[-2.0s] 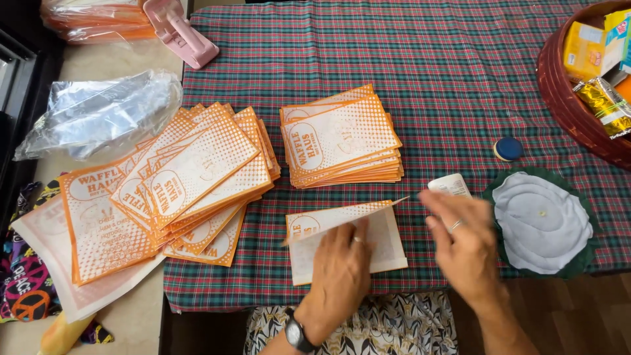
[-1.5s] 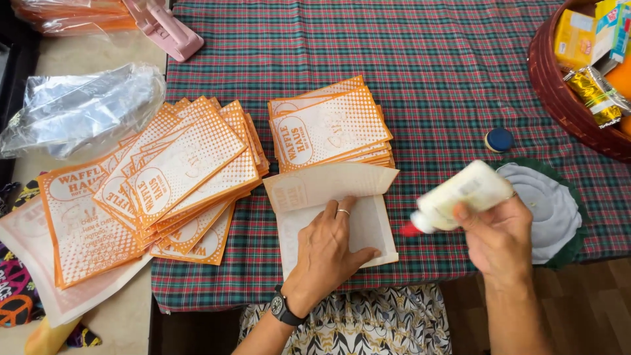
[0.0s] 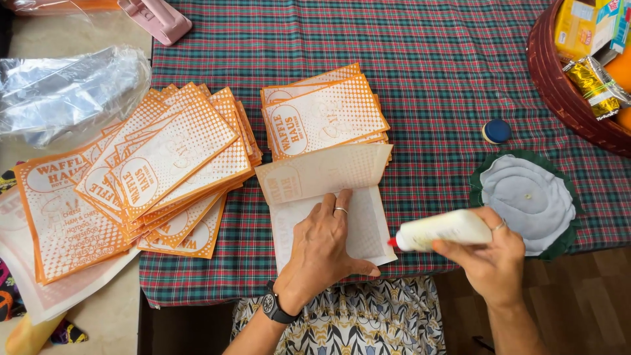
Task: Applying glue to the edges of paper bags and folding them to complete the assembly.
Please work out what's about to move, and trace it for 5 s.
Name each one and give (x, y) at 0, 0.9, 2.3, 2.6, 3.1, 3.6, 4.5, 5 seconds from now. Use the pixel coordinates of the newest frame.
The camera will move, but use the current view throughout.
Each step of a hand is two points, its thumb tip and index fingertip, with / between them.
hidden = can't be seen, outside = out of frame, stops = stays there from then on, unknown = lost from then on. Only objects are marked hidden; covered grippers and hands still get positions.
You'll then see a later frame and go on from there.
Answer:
white glue bottle with red tip: (442, 232) (394, 253) (448, 183) stops
orange and white Waffle Haus paper bag: (330, 217) (327, 211) (331, 229) (330, 229) (332, 230) (336, 233) (341, 227) (240, 218)
orange and white Waffle Haus paper bag: (326, 117) (326, 117) (326, 117) (326, 117) (326, 117) (326, 117) (333, 116) (365, 190)
left hand: (378, 278)/(347, 191) (349, 230)/(352, 193) (307, 283)/(316, 269) (307, 276)/(316, 264) (321, 285)/(316, 265) (359, 223)/(358, 190) (373, 279)/(326, 203) (210, 249)/(206, 201)
right hand: (437, 244)/(456, 223) (391, 269)/(402, 246) (391, 264)/(388, 251) (383, 261)/(379, 251) (387, 255)/(370, 211) (387, 252)/(368, 197) (376, 157)/(353, 122) (407, 205)/(393, 197)

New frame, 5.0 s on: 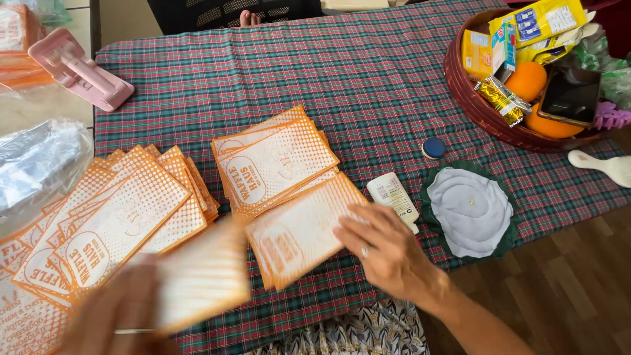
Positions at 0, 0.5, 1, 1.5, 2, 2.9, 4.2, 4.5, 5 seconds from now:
orange and white Waffle Haus paper bag: (187, 279) (130, 231) stops
orange and white Waffle Haus paper bag: (308, 229) (303, 267) (294, 260) (296, 264) (288, 237) (296, 246) (305, 253) stops
left hand: (159, 318)/(149, 269) (251, 261)/(203, 227) (317, 299)/(306, 263) (282, 266)/(282, 260) (301, 276)/(307, 251) (304, 255)/(304, 233) (279, 299)/(268, 285) (282, 307)/(274, 278) (285, 309)/(271, 288)
right hand: (353, 234)/(339, 229) (358, 267)/(352, 241) (368, 252)/(358, 251) (356, 259)/(327, 251) (379, 220)/(361, 206) (346, 279)/(331, 273) (309, 319)/(291, 307) (308, 320)/(291, 306) (306, 326)/(297, 298)

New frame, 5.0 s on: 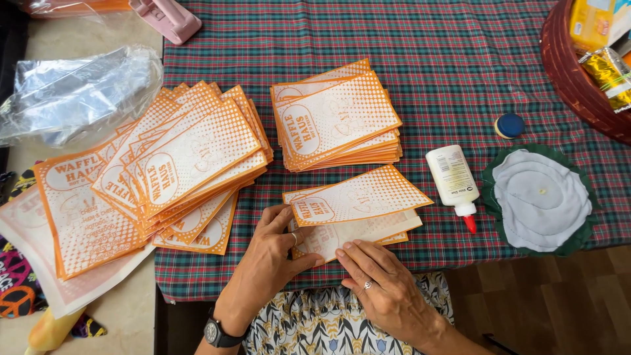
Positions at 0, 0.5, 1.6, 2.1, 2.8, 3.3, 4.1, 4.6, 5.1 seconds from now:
white glue bottle with red tip: (453, 181) (453, 181) (453, 181) (453, 181) (453, 181) (453, 181) (453, 181) (450, 179) (470, 182)
orange and white Waffle Haus paper bag: (355, 210) (355, 211) (355, 211) (353, 209) (355, 209) (355, 210) (350, 210) (333, 205) (336, 210)
left hand: (324, 260)/(313, 238) (323, 262)/(314, 238) (322, 261)/(315, 238) (319, 262)/(313, 238) (320, 263)/(307, 240) (322, 265)/(316, 233) (322, 263)/(307, 242) (324, 213)/(304, 196) (352, 215)/(344, 211)
right hand: (342, 280)/(338, 252) (372, 273)/(375, 240) (351, 309)/(334, 255) (390, 275)/(389, 233) (415, 246)/(436, 215) (348, 290)/(348, 251) (391, 277)/(410, 227) (445, 186)/(471, 155) (467, 194)/(493, 171)

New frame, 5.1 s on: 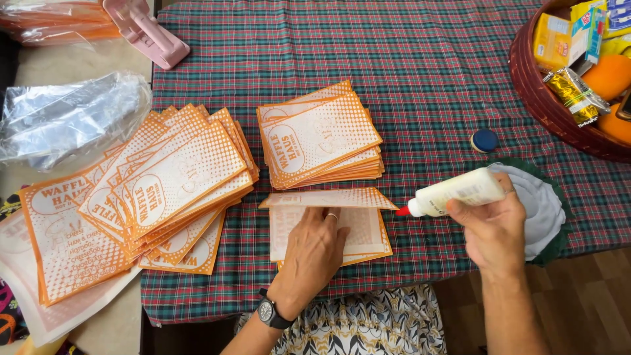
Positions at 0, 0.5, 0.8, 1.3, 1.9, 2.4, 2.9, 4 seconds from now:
white glue bottle with red tip: (454, 193) (424, 198) (423, 188) (433, 210) (461, 229) (426, 237) (327, 252) (442, 208)
left hand: (345, 228)/(336, 224) (358, 249)/(339, 213) (368, 255)/(344, 203) (372, 264)/(329, 234) (365, 250)/(329, 231) (339, 249)/(331, 226) (337, 203)/(335, 226) (299, 259)/(311, 243)
right hand: (452, 204)/(475, 182) (417, 205)/(439, 190) (420, 196)/(440, 181) (427, 219)/(444, 204) (463, 240)/(480, 216) (423, 247)/(440, 231) (324, 266)/(329, 241) (387, 250)/(375, 238)

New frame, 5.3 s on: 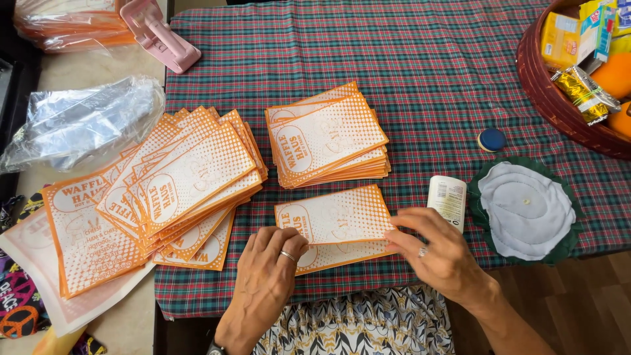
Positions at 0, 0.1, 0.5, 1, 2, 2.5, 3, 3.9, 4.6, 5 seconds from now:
white glue bottle with red tip: (447, 205) (447, 205) (447, 205) (447, 205) (447, 205) (447, 205) (447, 205) (447, 205) (445, 207) (482, 194)
orange and white Waffle Haus paper bag: (333, 217) (340, 222) (350, 256) (324, 234) (324, 232) (323, 236) (321, 238) (316, 267) (190, 172) (190, 172)
orange and white Waffle Haus paper bag: (340, 250) (340, 250) (340, 250) (340, 250) (340, 250) (340, 250) (340, 250) (332, 221) (335, 228) (337, 224)
left hand: (304, 248)/(305, 242) (305, 247)/(305, 242) (286, 263)/(299, 245) (282, 275)/(290, 256) (281, 276)/(279, 264) (369, 288)/(372, 259) (330, 248)/(347, 212) (305, 299)/(323, 259) (285, 224)/(265, 208) (343, 259)/(339, 240)
right hand: (385, 246)/(387, 231) (401, 240)/(399, 232) (417, 239)/(413, 232) (375, 269)/(370, 258) (381, 269)/(374, 256) (388, 243)/(372, 229) (362, 239)/(357, 207) (380, 219)/(367, 194) (436, 205)/(446, 189) (486, 202)/(498, 173)

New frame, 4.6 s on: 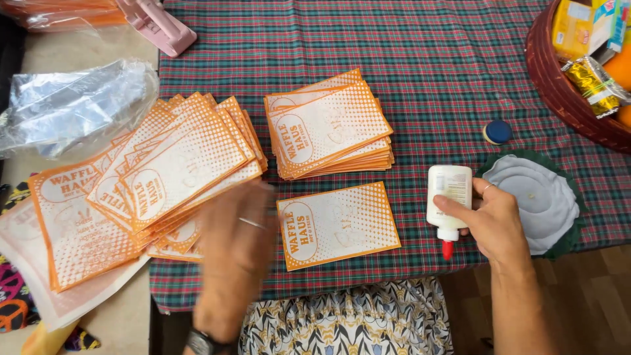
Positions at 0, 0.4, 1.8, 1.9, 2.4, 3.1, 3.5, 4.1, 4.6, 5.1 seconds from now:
white glue bottle with red tip: (450, 203) (488, 190) (449, 188) stops
orange and white Waffle Haus paper bag: (338, 225) (340, 220) (336, 210) (343, 210) (359, 220) stops
left hand: (286, 220)/(267, 204) (346, 256)/(341, 236) (292, 242)/(324, 229) (294, 247)/(320, 236) (323, 248)/(327, 248) (329, 272)/(330, 255) (330, 275)/(331, 250) stops
right hand: (441, 200)/(450, 184) (493, 198)/(505, 168) (448, 192)/(457, 167) (407, 239)/(400, 230) (349, 294)/(337, 271) (345, 292)/(333, 272) (348, 291)/(334, 272) (372, 285)/(372, 252) (391, 277)/(400, 238) (365, 308)/(355, 261)

